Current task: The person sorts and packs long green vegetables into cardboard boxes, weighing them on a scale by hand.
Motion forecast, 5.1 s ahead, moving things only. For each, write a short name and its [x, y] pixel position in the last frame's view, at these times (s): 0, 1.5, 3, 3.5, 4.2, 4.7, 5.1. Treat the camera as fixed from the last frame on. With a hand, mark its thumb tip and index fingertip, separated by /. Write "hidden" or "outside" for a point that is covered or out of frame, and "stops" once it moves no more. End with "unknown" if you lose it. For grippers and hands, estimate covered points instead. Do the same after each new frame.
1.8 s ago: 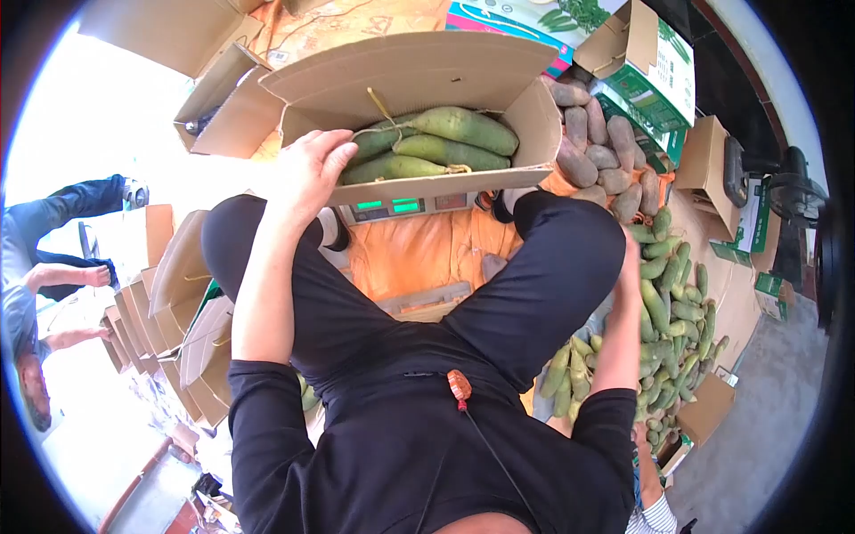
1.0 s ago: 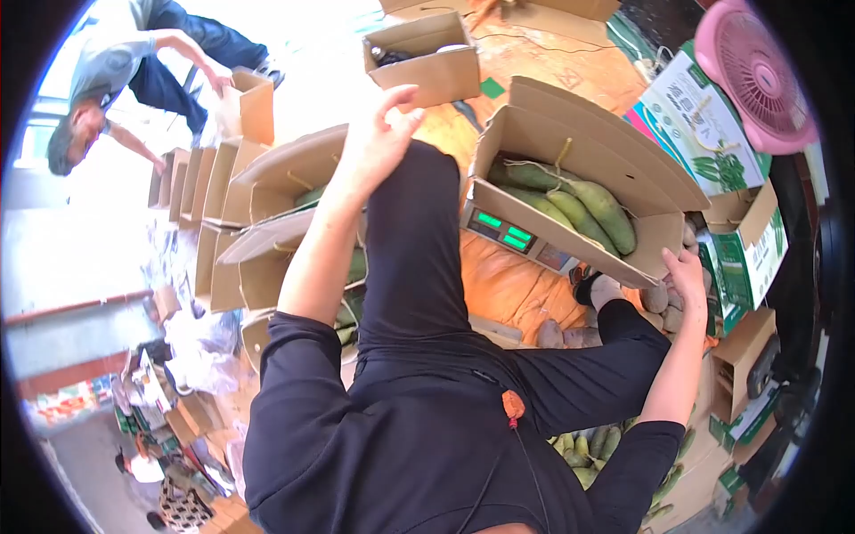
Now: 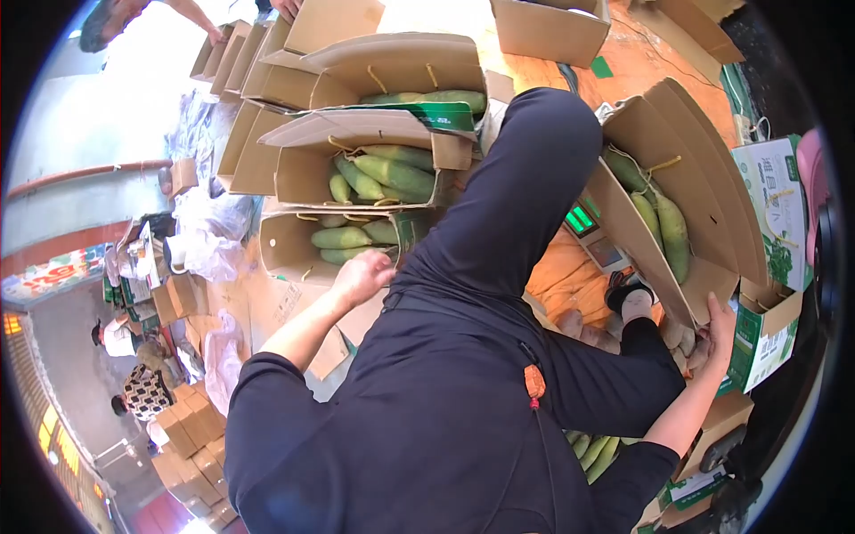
cardboard box of green radishes: [341, 244] [318, 315] [286, 331] stops
cardboard box of green radishes: [363, 163] [363, 163] [324, 284] [320, 272] stops
cardboard box of green radishes: [401, 83] [401, 83] [401, 83] [401, 83] [393, 90] [397, 103] [395, 93]
left hand: [392, 273]/[386, 264] [320, 283]/[310, 275] [327, 266]/[325, 269] [267, 157]/[264, 157] [320, 98]/[326, 95] [321, 115]/[325, 113] [319, 109]/[324, 111]
right hand: [711, 293]/[709, 297] [710, 297]/[708, 300] [709, 299]/[708, 303] [705, 156]/[696, 139] [471, 93]/[494, 92] [472, 106]/[497, 98] [475, 95]/[487, 98]

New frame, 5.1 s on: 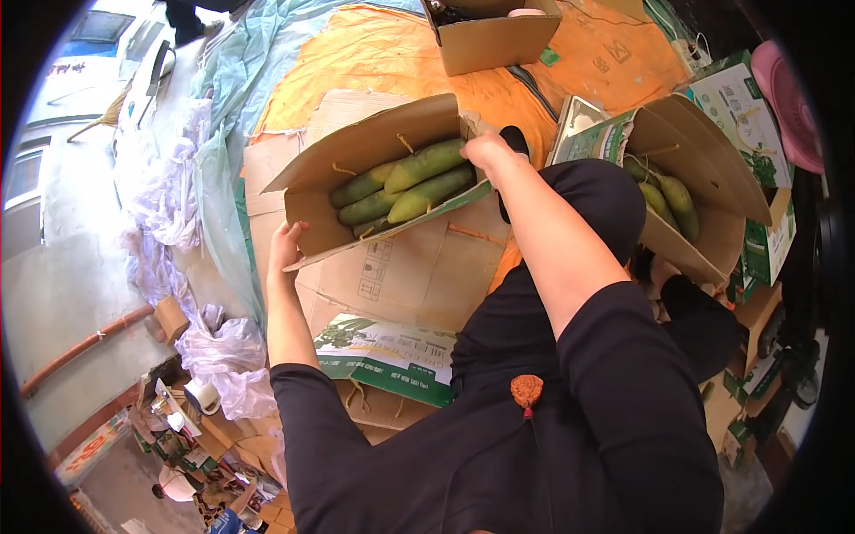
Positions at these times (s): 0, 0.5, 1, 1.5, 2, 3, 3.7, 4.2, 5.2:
cardboard box of green radishes: [681, 184] [681, 184] [681, 184] [681, 184] [681, 184] [695, 198] [694, 139] [474, 79] [375, 253]
cardboard box of green radishes: [385, 180] [387, 199] [361, 314] [392, 338] [428, 321] [424, 327] stops
left hand: [299, 221]/[305, 221] [302, 238]/[308, 236] [278, 317]/[285, 313] [303, 234]/[303, 222] [449, 272]/[437, 268] [635, 141]/[599, 143] [567, 75]/[544, 73] [304, 114]/[293, 121] [267, 260]/[260, 265]
right hand: [468, 151]/[477, 146] [477, 164]/[475, 148] [448, 304]/[448, 301] [439, 286]/[437, 283] [703, 221]/[690, 213] [727, 240]/[728, 249] [745, 196]/[740, 202] [591, 94]/[604, 104] [480, 210]/[480, 202]

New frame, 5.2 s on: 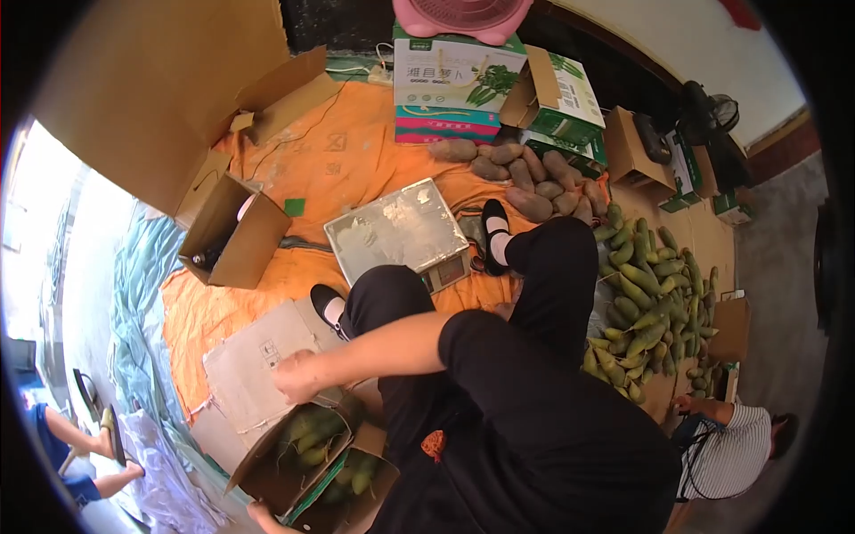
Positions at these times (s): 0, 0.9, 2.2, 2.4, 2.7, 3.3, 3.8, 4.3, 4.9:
cardboard box of green radishes: [297, 451] [335, 442] stops
green and white carton with rope handles: [554, 93] [554, 93] [605, 149] [599, 168] [557, 166] [367, 132] [402, 205] stops
left hand: [261, 497]/[261, 504] [377, 209]/[380, 198] [420, 210]/[419, 206] [456, 203]/[458, 201] [471, 175]/[499, 178] [419, 174]/[413, 168] [414, 252]/[416, 239] [407, 264]/[404, 233] [407, 258]/[397, 247]
right hand: [296, 395]/[298, 387] [546, 142]/[544, 142] [681, 132]/[679, 129] [689, 139]/[686, 134] [648, 197]/[653, 182] [568, 258]/[561, 251] [618, 232]/[615, 228] [552, 350]/[551, 352] [536, 329]/[541, 312]

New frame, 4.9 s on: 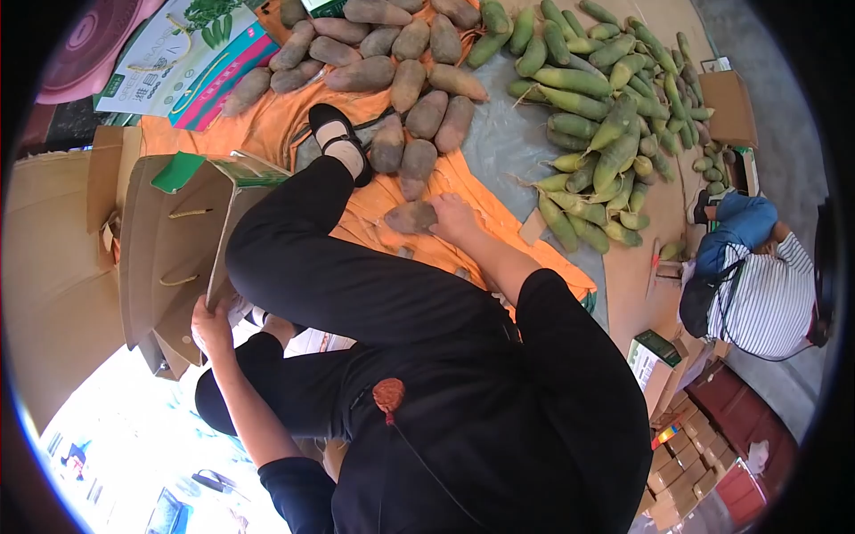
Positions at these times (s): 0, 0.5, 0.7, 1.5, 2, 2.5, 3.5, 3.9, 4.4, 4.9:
green and white carton with rope handles: [194, 254] [192, 249] [189, 242] [182, 247] [178, 246] [177, 246] [187, 250] [188, 251] [180, 268] [188, 246]
brown sweet potato: [412, 218] [413, 217] [432, 223] [447, 223] stops
green radish: [577, 207] [577, 207] [577, 207] [577, 207] [588, 213] [589, 214] [516, 146] [229, 89] [157, 266] hidden
right hand: [435, 229]/[434, 205] [437, 236]/[436, 205] [447, 246]/[454, 220] [545, 204]/[546, 189] [550, 210]/[549, 209] [555, 216]/[554, 215] [547, 138]/[540, 134] [215, 31]/[195, 39] [122, 264]/[128, 261] [230, 264]/[222, 262]

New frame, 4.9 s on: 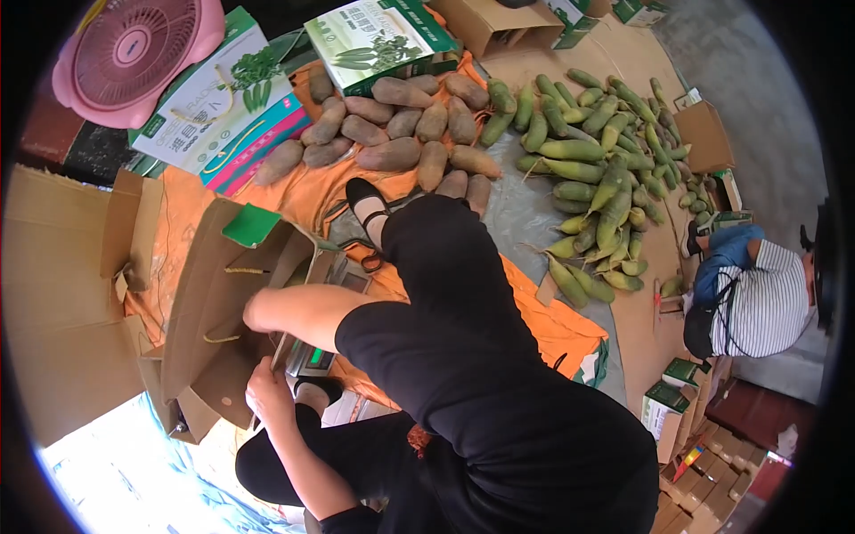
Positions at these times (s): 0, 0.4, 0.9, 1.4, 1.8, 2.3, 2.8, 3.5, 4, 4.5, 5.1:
green and white carton with rope handles: [234, 307] [238, 315] [250, 310] [252, 309] [249, 309] [252, 309] [242, 306] [237, 318] [241, 319] [250, 315] [248, 306]
green radish: [568, 246] [568, 246] [568, 246] [568, 246] [542, 243] [488, 251] [492, 253] [209, 326] hidden hidden hidden
right hand: [273, 330]/[263, 327] [231, 347]/[221, 335] [576, 195]/[576, 189] [592, 226]/[594, 217] [543, 237]/[545, 227] [503, 248]/[495, 234] [501, 264]/[498, 245] [248, 303]/[220, 291] [278, 306]/[270, 299] [492, 168]/[491, 163] [574, 235]/[577, 243]

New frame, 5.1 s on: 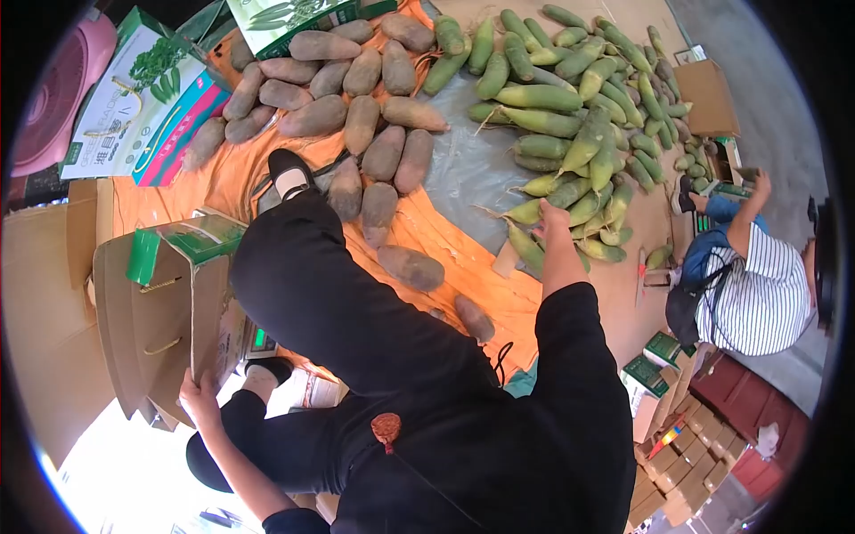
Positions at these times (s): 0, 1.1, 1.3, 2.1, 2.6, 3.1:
green radish: [566, 195] [474, 234] [475, 229] [222, 125] [117, 411] [164, 331]
right hand: [539, 199]/[544, 207] [462, 251]/[486, 239] [465, 247]/[489, 236] [265, 186]/[234, 111] [153, 388]/[123, 375] [160, 332]/[174, 313]

